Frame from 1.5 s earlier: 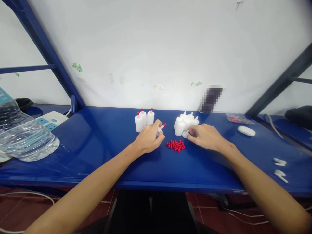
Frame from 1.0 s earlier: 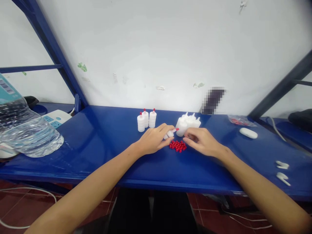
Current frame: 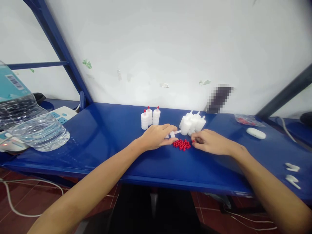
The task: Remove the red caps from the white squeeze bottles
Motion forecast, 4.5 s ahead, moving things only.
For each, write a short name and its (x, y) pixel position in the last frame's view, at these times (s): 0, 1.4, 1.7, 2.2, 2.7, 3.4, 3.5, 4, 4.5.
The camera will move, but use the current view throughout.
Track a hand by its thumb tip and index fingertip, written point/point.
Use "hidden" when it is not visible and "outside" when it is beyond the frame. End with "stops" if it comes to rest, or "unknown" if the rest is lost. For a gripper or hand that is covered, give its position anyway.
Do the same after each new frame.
white squeeze bottle top: (173, 134) (172, 137) (178, 140) (200, 123) (198, 129) (193, 131) stops
left hand: (177, 139)/(175, 132) (177, 141)/(175, 135) (183, 147)/(181, 138) (175, 135)/(174, 138) (172, 134)/(175, 133) (175, 132)/(180, 130) (174, 130)/(179, 130) (171, 132)/(174, 135) (171, 132)/(174, 135)
right hand: (194, 144)/(201, 146) (192, 147)/(192, 144) (184, 140)/(185, 142) (199, 127)/(200, 129) (202, 127)/(204, 131) (223, 109)/(218, 116) (217, 109)/(215, 114) (215, 108)/(219, 111) (215, 107)/(218, 112)

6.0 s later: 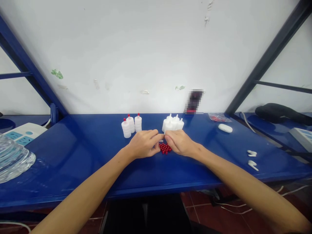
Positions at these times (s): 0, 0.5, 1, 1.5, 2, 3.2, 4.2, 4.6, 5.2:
white squeeze bottle top: (160, 140) (154, 137) (156, 141) (175, 125) (179, 127) hidden hidden hidden hidden
white squeeze bottle top: hidden hidden hidden (152, 138) (153, 142) (160, 144) (155, 140) (163, 142) (179, 125)
small red cap: hidden hidden hidden (155, 135) (157, 140) hidden (176, 147) hidden hidden
left hand: (156, 142)/(159, 141) (153, 138)/(158, 136) (157, 142)/(163, 137) (158, 137)/(159, 134) (160, 139)/(157, 146) (160, 144)/(160, 148) (158, 140)/(160, 139) (166, 146)/(169, 133) (162, 138)/(163, 137)
right hand: (165, 137)/(169, 143) (178, 150)/(182, 152) (174, 152)/(178, 153) (178, 129)/(178, 132) (181, 127)/(181, 129) (176, 142)/(182, 145) (178, 148)/(180, 150) (170, 140)/(172, 145) (180, 125)/(183, 130)

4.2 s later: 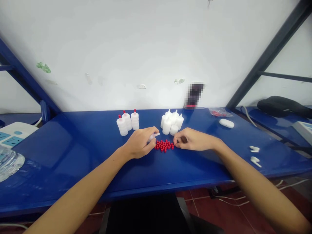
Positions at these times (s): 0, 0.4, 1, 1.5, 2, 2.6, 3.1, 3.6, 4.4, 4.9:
white squeeze bottle top: (152, 137) (161, 139) (178, 121) hidden hidden hidden hidden hidden hidden hidden
white squeeze bottle top: hidden hidden (153, 136) (168, 137) (187, 120) (179, 118) (179, 121) hidden hidden hidden
white squeeze bottle: (122, 126) (122, 126) (122, 126) (122, 126) (122, 126) (122, 126) (122, 126) (122, 126) (123, 128) (133, 130)
small red cap: hidden hidden (158, 135) (160, 136) (156, 141) (153, 145) (150, 146) stops
small red cap: (119, 116) (119, 116) (119, 116) (119, 116) (119, 116) (119, 116) (119, 116) (119, 116) (124, 122) (134, 123)
left hand: (156, 138)/(158, 136) (164, 144)/(168, 129) (159, 135)/(161, 134) (163, 138)/(165, 136) (153, 129)/(148, 139) (153, 141)/(143, 146) (152, 143)/(144, 146) (146, 131)/(144, 135) (130, 126)/(126, 128) (142, 130)/(139, 130)
right hand: (177, 146)/(179, 148) (169, 137)/(171, 142) (179, 121)/(182, 126) (166, 141)/(165, 134) (183, 124)/(178, 117) (179, 120)/(179, 115) (178, 121)/(178, 122) (181, 120)/(180, 119) (186, 123)/(186, 128) (173, 129)/(174, 136)

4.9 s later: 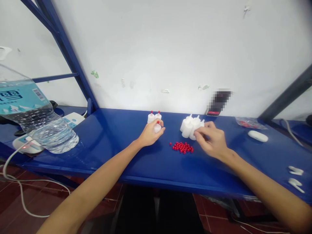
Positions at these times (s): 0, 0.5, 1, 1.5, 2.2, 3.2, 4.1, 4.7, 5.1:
white squeeze bottle: (157, 128) (167, 136) (165, 137) (162, 131) (172, 139) (200, 137) hidden hidden hidden
white squeeze bottle top: hidden hidden hidden hidden hidden (164, 133) (169, 137) (167, 135) (165, 133)
small red cap: (158, 122) (173, 131) (185, 139) (195, 146) hidden hidden hidden hidden hidden
small red cap: hidden hidden hidden hidden hidden (169, 129) (175, 134) (183, 141) (189, 145)
left hand: (164, 129)/(161, 129) (172, 138)/(171, 136) (168, 137)/(169, 138) (171, 132)/(169, 132) (179, 142)/(176, 137) (170, 132)/(166, 135) (172, 139)/(172, 136) (168, 135)/(172, 133) (169, 134)/(171, 129)
right hand: (196, 132)/(196, 139) (173, 139)/(178, 138) (188, 139)/(195, 149) (197, 149)/(197, 150) (185, 142)/(186, 141) (200, 139)/(211, 143) (181, 141)/(186, 143) (198, 140)/(202, 146) (197, 150)/(203, 154)

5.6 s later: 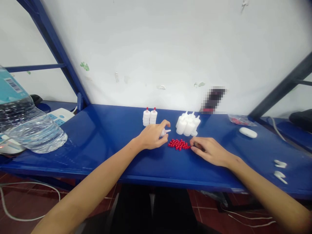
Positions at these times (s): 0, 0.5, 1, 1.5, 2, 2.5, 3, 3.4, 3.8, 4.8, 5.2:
white squeeze bottle top: (164, 132) (184, 133) (197, 127) (195, 129) hidden hidden hidden hidden hidden hidden hidden
white squeeze bottle top: hidden (165, 137) (158, 126) (164, 132) (163, 132) (161, 130) (168, 139) (164, 133) (162, 133) (194, 127) (200, 125)
white squeeze bottle top: hidden hidden hidden hidden hidden hidden hidden hidden hidden (165, 137) (165, 130)
small red cap: hidden (169, 135) (160, 122) (170, 128) (170, 129) (168, 127) (175, 132) (180, 137) (187, 141) hidden hidden
small red cap: hidden hidden hidden hidden hidden hidden hidden hidden hidden (170, 135) (170, 127)
left hand: (167, 135)/(170, 128) (172, 139)/(174, 131) (160, 126)/(161, 129) (171, 133)/(169, 130) (169, 132)/(166, 131) (167, 130)/(163, 131) (172, 140)/(169, 139) (165, 132)/(167, 131) (164, 133)/(163, 134) (175, 139)/(174, 132) (168, 130)/(170, 133)
right hand: (192, 147)/(194, 149) (193, 134)/(191, 138) (200, 126)/(201, 130) (195, 125)/(194, 130) (203, 122)/(208, 126) (197, 124)/(204, 130) (174, 140)/(178, 143) (187, 134)/(193, 141) (186, 140)/(196, 148) (198, 129)/(195, 133) (205, 122)/(205, 126)

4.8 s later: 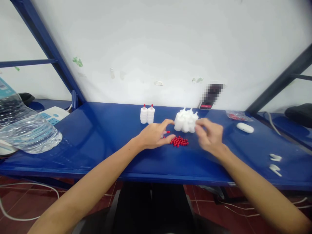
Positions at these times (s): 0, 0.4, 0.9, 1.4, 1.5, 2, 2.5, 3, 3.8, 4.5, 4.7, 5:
white squeeze bottle top: (192, 124) (198, 121) hidden hidden hidden hidden hidden hidden hidden hidden hidden hidden
white squeeze bottle top: (163, 134) (163, 127) (168, 134) (172, 136) (167, 131) (160, 134) (162, 131) (190, 125) hidden hidden hidden hidden
white squeeze bottle top: hidden hidden hidden hidden hidden hidden hidden (167, 132) (176, 132) (177, 130) (203, 109) (205, 105)
small red cap: (168, 132) (168, 124) (176, 132) (182, 136) (183, 137) (188, 140) hidden hidden hidden hidden hidden hidden
small red cap: hidden hidden hidden hidden hidden hidden hidden (171, 131) (174, 130) (168, 134) (167, 135) (165, 136)
left hand: (173, 136)/(172, 129) (166, 127)/(168, 129) (175, 139)/(172, 132) (174, 138)/(174, 137) (170, 134)/(175, 133) (161, 136)/(160, 137) (165, 134)/(164, 133) (172, 136)/(176, 129) (175, 133)/(174, 132) (171, 131)/(169, 137) (161, 123)/(158, 131) (165, 133)/(155, 140)
right hand: (196, 126)/(194, 130) (204, 118)/(203, 122) (182, 134)/(184, 135) (178, 135)/(185, 143) (185, 129)/(191, 139) (191, 144)/(196, 145) (188, 139)/(190, 139) (194, 125)/(193, 129) (188, 132)/(186, 125) (178, 132)/(172, 131) (198, 111)/(195, 107) (203, 106)/(203, 103)

